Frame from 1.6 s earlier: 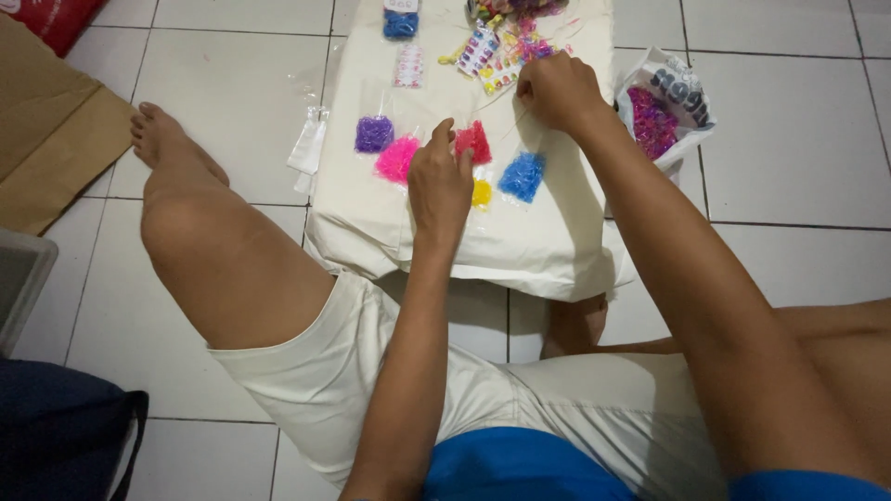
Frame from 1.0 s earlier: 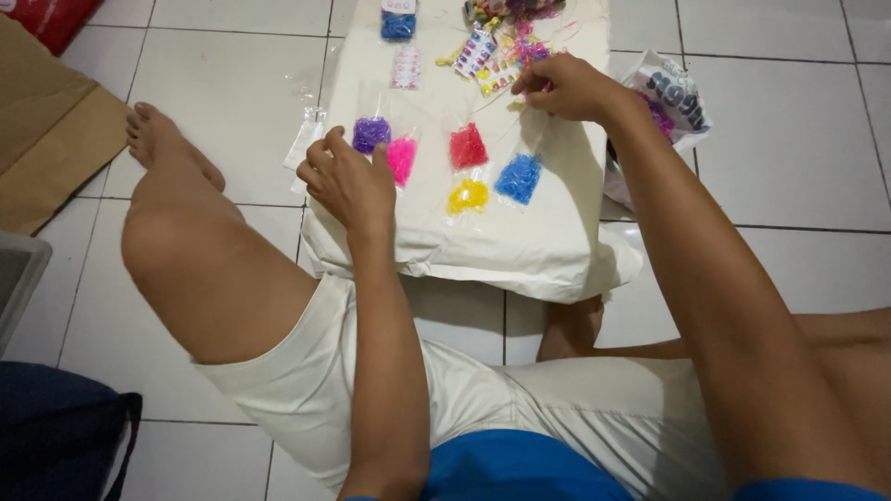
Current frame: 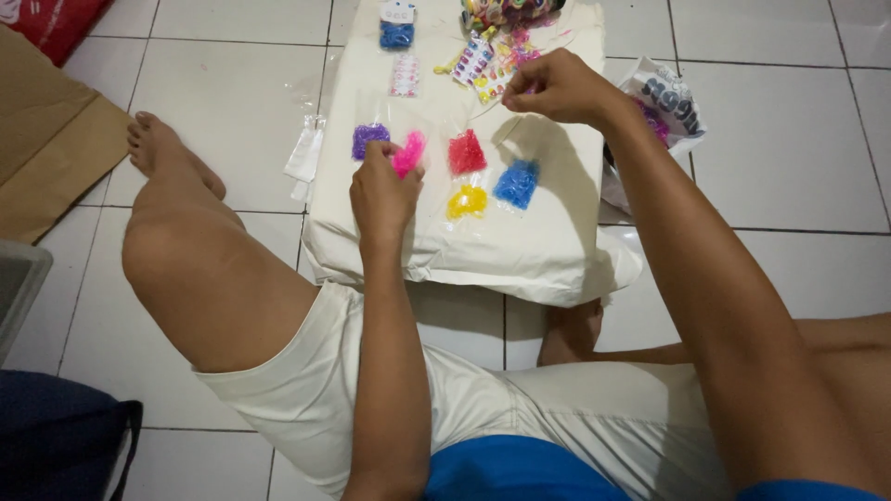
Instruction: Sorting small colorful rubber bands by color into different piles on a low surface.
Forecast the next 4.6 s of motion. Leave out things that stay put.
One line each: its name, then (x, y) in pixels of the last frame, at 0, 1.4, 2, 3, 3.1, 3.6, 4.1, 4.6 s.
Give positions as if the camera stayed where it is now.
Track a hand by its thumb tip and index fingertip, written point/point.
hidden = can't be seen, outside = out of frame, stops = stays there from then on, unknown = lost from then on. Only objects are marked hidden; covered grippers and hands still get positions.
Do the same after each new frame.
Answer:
clear bag of pink rubber bands: (408, 153) (443, 142) (442, 152) (436, 149) (429, 150) (405, 160) (388, 174) (388, 174)
left hand: (419, 175)/(394, 156) (475, 171)/(452, 117) (476, 175)/(458, 124) (467, 175)/(453, 126) (460, 172)/(443, 129) (432, 173)/(406, 159) (463, 217)/(450, 179) (448, 214)/(445, 189)
right hand: (509, 109)/(509, 102) (511, 116)/(463, 110) (499, 143)/(451, 140) (533, 88)/(468, 101) (530, 66)/(475, 53) (522, 109)/(517, 107) (523, 103)/(520, 98) (520, 107)/(516, 106)

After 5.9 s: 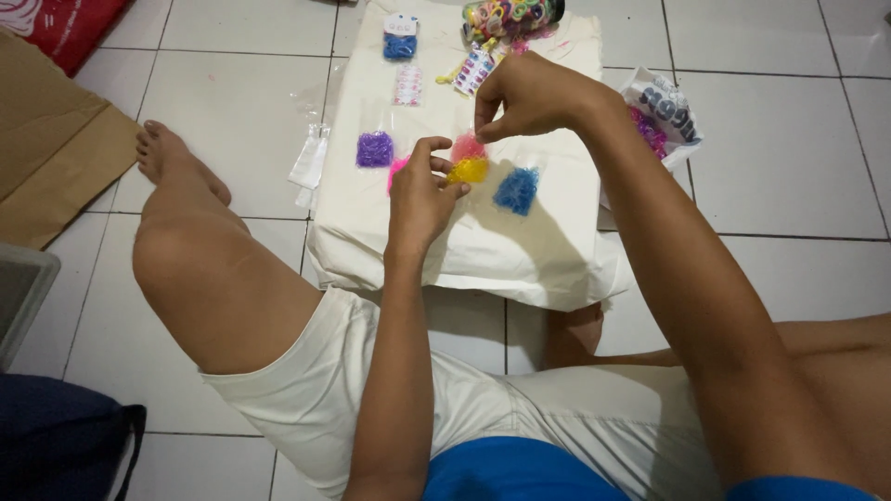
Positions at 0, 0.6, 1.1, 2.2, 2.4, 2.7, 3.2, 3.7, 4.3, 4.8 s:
clear bag of yellow rubber bands: (468, 170) (468, 158) (466, 134) (457, 143) stops
left hand: (463, 194)/(449, 147) (467, 177)/(450, 130) (480, 164)/(456, 118) (473, 164)/(449, 118) stops
right hand: (489, 139)/(487, 130) (479, 137)/(475, 135) (489, 118)/(483, 102) (566, 110)/(560, 85) (562, 108)/(563, 98) (561, 116)/(564, 98) (556, 123)/(557, 99) (561, 122)/(559, 103) (559, 127)/(553, 114) (554, 126)/(550, 117)

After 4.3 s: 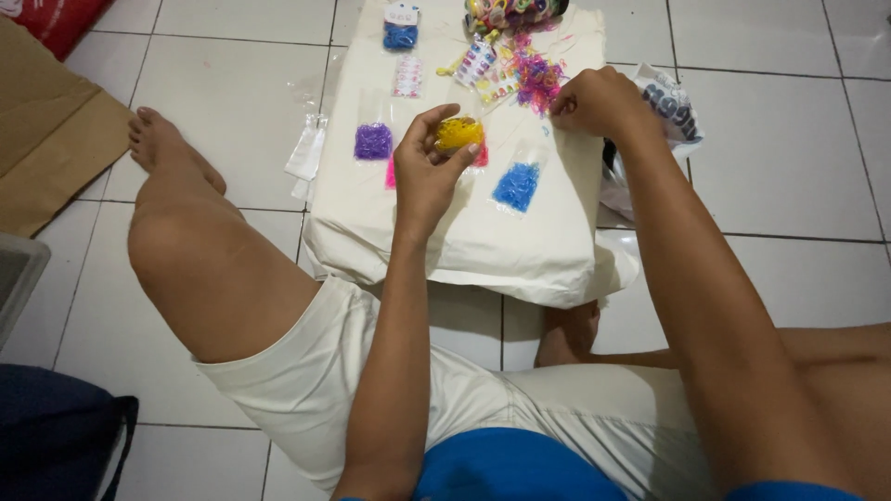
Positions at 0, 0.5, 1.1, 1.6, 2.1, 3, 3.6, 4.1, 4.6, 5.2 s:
clear bag of yellow rubber bands: (458, 134) (457, 134) (458, 136) (458, 136) (479, 162) (495, 174) (498, 174) (489, 172) (494, 180) (479, 173)
clear bag of light blue rubber bands: (517, 185) (517, 185) (517, 185) (517, 185) (517, 185) (517, 185) (525, 178) (529, 154) (516, 116) (530, 181)
left hand: (475, 153)/(454, 108) (473, 155)/(452, 108) (474, 154)/(453, 109) (476, 156)/(454, 111) (493, 173)/(474, 137) (508, 191)/(497, 153) (509, 193)/(500, 154) (506, 181)/(492, 150) (513, 185)/(477, 135) (547, 200)/(530, 182)
right hand: (562, 121)/(556, 109) (557, 120)/(552, 112) (572, 110)/(568, 116) (556, 133)/(555, 124) (529, 122)/(556, 124) (549, 137)/(545, 124) (536, 140)/(531, 142) (556, 139)/(555, 126) (554, 95)/(552, 71) (571, 117)/(575, 89)

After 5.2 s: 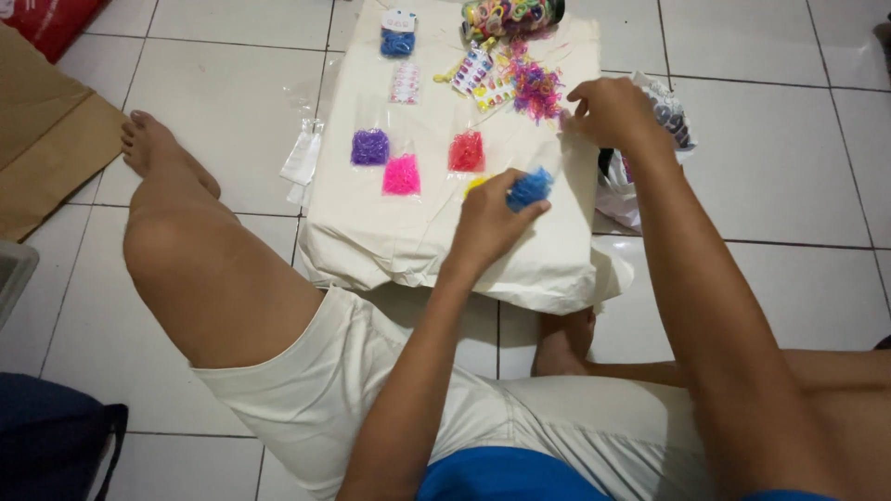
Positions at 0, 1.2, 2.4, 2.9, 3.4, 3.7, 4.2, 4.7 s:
left hand: (544, 208)/(528, 190) (543, 214)/(519, 173) (535, 218)/(520, 193) (534, 225)/(518, 188) (532, 220)/(517, 192) (533, 221)/(519, 191) (522, 199)/(505, 168) (495, 195)/(478, 171)
right hand: (567, 126)/(572, 98) (548, 134)/(542, 115) (534, 147)/(530, 140) (581, 161)/(580, 163) (550, 125)/(548, 126) (557, 148)/(550, 140) (597, 101)/(595, 91) (573, 129)/(573, 116)

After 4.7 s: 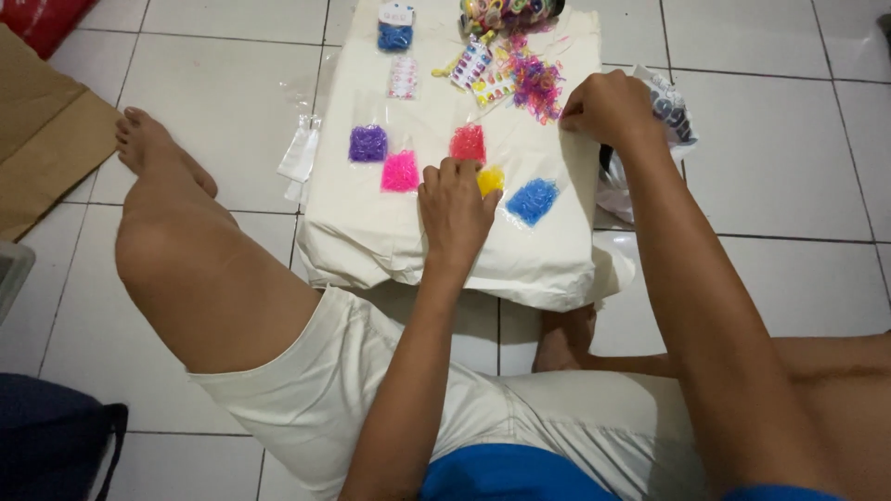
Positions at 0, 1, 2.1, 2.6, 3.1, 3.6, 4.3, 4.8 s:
clear bag of pink rubber bands: (400, 170) (400, 170) (400, 170) (400, 170) (420, 165) (429, 163) (416, 156) (402, 147)
clear bag of yellow rubber bands: (489, 180) (499, 164) (495, 182) stops
left hand: (493, 193)/(475, 169) (500, 175)/(481, 146) (504, 189)/(487, 157) (423, 156)/(391, 133) (425, 186)/(406, 163) (433, 190)/(422, 150) (422, 178)/(420, 151) (421, 147)/(411, 146)
right hand: (570, 126)/(570, 113) (557, 128)/(564, 126) (520, 133)/(521, 132) (501, 120)/(505, 117) (479, 124)/(481, 120) (458, 137)/(458, 132) (502, 74)/(500, 71) (572, 129)/(569, 115)

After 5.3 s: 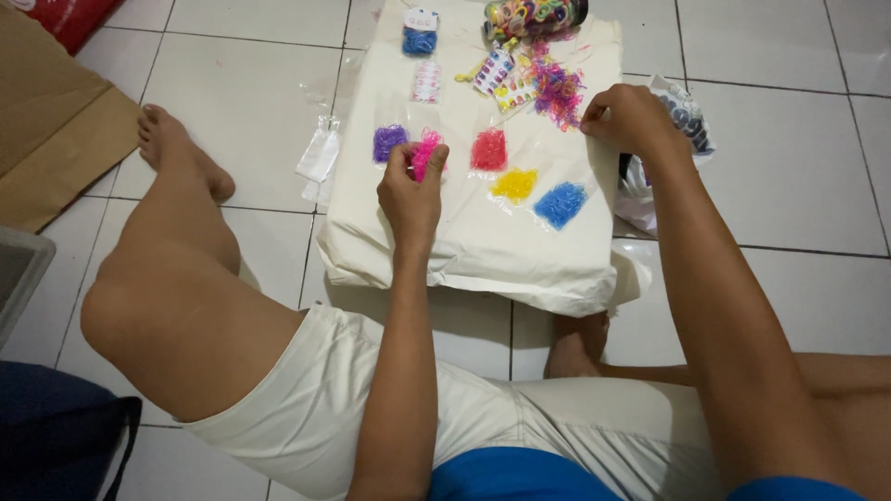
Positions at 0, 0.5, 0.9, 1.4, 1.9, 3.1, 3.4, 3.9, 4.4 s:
clear bag of pink rubber bands: (425, 154) (440, 156) (439, 154) (438, 151) (436, 150) (439, 153) stops
left hand: (446, 149)/(425, 153) (458, 162)/(430, 145) (460, 160)/(431, 146) (461, 160)/(431, 143) (463, 160)/(432, 142) (460, 160)/(431, 142) (461, 158)/(432, 142) (461, 160)/(430, 140) (465, 166)/(437, 139)
right hand: (591, 133)/(590, 121) (595, 64)/(595, 61) (592, 47)/(597, 39) (600, 31)/(602, 25) (605, 48)/(587, 25) (591, 75)/(593, 60) (587, 78)/(589, 62) (594, 77)/(596, 68) (499, 97)/(498, 89)

